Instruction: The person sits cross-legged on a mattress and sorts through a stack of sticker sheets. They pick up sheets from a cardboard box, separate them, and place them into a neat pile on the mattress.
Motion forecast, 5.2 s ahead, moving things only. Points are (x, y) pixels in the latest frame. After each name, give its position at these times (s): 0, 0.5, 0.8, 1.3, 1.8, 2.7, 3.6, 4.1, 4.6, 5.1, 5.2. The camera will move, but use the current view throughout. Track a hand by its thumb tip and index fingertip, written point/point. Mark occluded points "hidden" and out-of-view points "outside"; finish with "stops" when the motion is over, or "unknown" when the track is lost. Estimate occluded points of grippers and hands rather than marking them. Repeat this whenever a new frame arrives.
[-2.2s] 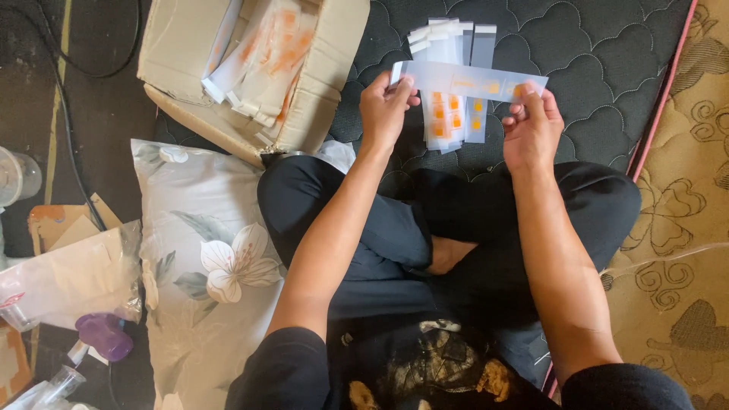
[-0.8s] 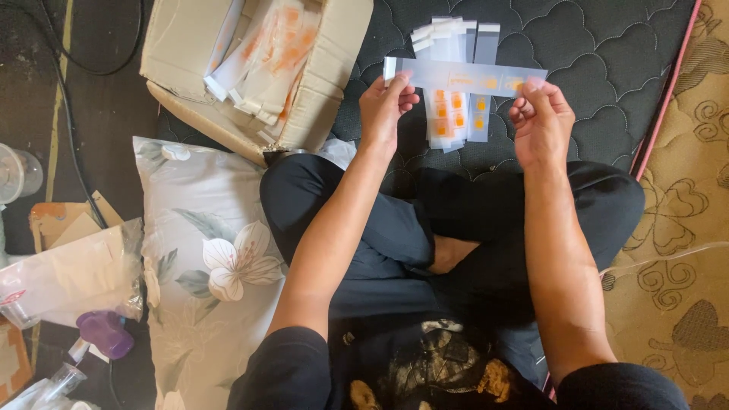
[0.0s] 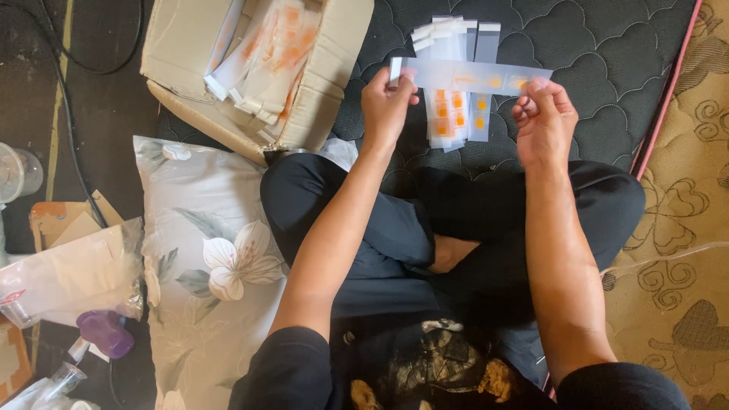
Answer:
translucent sticker sheet with orange print: (470, 77) (490, 113) (454, 132) (435, 120) (438, 104) (430, 105) (435, 107) (471, 113) (477, 101) (459, 110) (453, 107)
left hand: (410, 77)/(414, 76) (447, 139)/(451, 120) (458, 114)/(458, 108) (416, 62)/(416, 61) (428, 44)/(433, 46) (423, 41)/(425, 41) (418, 50)/(419, 49) (444, 121)/(445, 121) (468, 89)/(467, 91) (456, 83)/(457, 86) (449, 66)/(449, 68)
right hand: (537, 86)/(538, 84) (513, 95)/(524, 85) (468, 115)/(476, 97) (439, 150)/(437, 141) (435, 166)/(432, 162) (434, 165)/(419, 164) (440, 162)/(425, 162) (491, 102)/(483, 102) (522, 92)/(480, 103) (474, 114)/(458, 113) (469, 119)/(454, 120)

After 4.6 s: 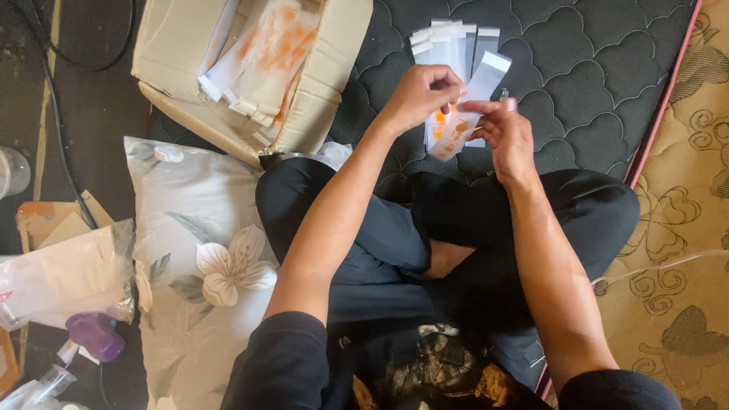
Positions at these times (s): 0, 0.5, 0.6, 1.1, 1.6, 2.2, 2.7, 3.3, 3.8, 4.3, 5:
translucent sticker sheet with orange print: (469, 107) (452, 115) (446, 112) (424, 88) (428, 89) (442, 96) (444, 87) (447, 69) stops
translucent sticker sheet with orange print: hidden hidden hidden hidden hidden hidden hidden (307, 32) (289, 35) (333, 26) (493, 119)
left hand: (461, 95)/(460, 98) (449, 89)/(449, 91) (442, 72)/(442, 73) (412, 43)/(413, 43) (418, 48)/(418, 49) (424, 86)/(426, 81) (434, 59)/(424, 21) (277, 22)/(279, 20) (279, 61)/(268, 45) (323, 20)/(332, 22) (441, 124)/(445, 116)
right hand: (515, 100)/(473, 109) (467, 120)/(451, 118) (461, 125)/(447, 126) (435, 155)/(424, 159) (435, 155)/(424, 164) (432, 160)/(433, 158) (434, 151)/(439, 132) (327, 47)/(319, 36) (300, 42)/(301, 41) (334, 20)/(341, 12) (465, 114)/(468, 111)

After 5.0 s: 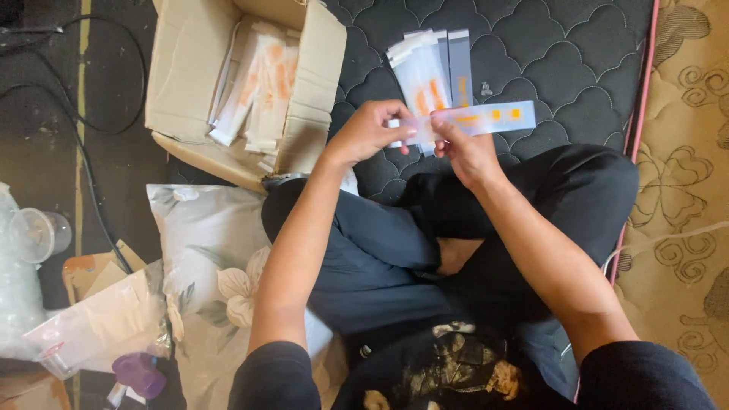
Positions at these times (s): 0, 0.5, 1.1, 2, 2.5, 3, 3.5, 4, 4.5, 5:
translucent sticker sheet with orange print: (465, 121) (443, 95) (442, 95) (443, 94) (459, 109) (461, 120) (430, 132) (412, 138) stops
left hand: (411, 134)/(414, 126) (381, 100)/(382, 97) (378, 95)/(382, 92) (377, 92)/(384, 94) (391, 126)/(391, 126) (439, 127)/(442, 112) (426, 78)/(427, 83) (400, 77)/(402, 79) stops
right hand: (434, 120)/(438, 117) (502, 87)/(505, 86) (514, 87)/(510, 87) (514, 88)/(510, 88) (520, 89)/(519, 87) (480, 100)/(482, 98) (435, 133)/(444, 110) (417, 185)/(414, 178) stops

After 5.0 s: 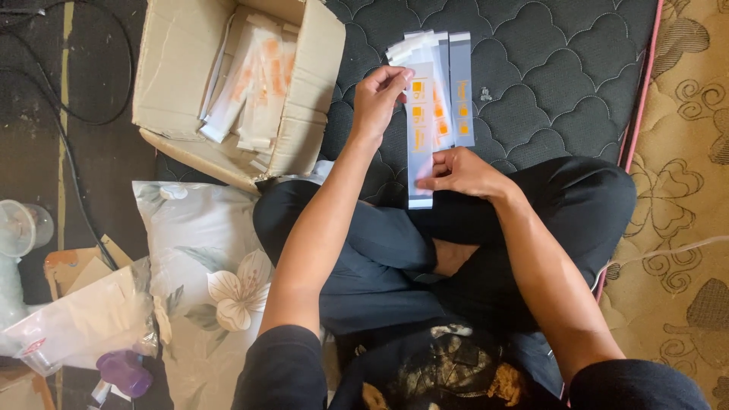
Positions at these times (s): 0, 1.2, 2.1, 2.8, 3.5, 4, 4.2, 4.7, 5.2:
translucent sticker sheet with orange print: (419, 137) (420, 132) (476, 135) (455, 111) (445, 114) (442, 116) (439, 116) (436, 117) (479, 122)
left hand: (411, 77)/(413, 78) (402, 76)/(404, 72) (430, 138)/(429, 143) (380, 125)/(378, 121) (370, 126)/(371, 119) (368, 124)/(368, 117) (366, 124)/(367, 117) (363, 123)/(364, 117) (414, 163)/(417, 154)
right hand: (423, 189)/(420, 182) (429, 179)/(427, 175) (441, 135)/(444, 137) (492, 105)/(493, 109) (494, 110)/(497, 106) (488, 114)/(491, 110) (485, 115)/(488, 110) (480, 116)/(482, 112) (507, 103)/(510, 96)

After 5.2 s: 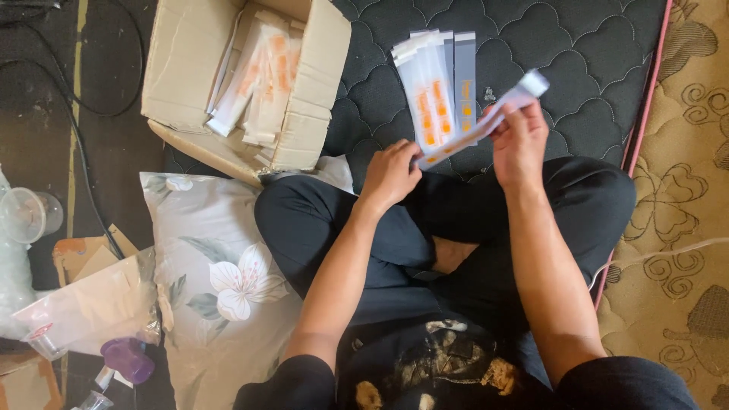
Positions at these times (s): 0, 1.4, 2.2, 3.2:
translucent sticker sheet with orange print: (481, 125) (412, 116) (410, 119) (416, 123)
left hand: (415, 165)/(418, 155) (397, 82)/(398, 82) (395, 87)/(396, 85) (395, 97)/(395, 99)
right hand: (509, 106)/(513, 99) (424, 183)/(424, 177) (421, 193)/(416, 180) (433, 179)/(433, 171)

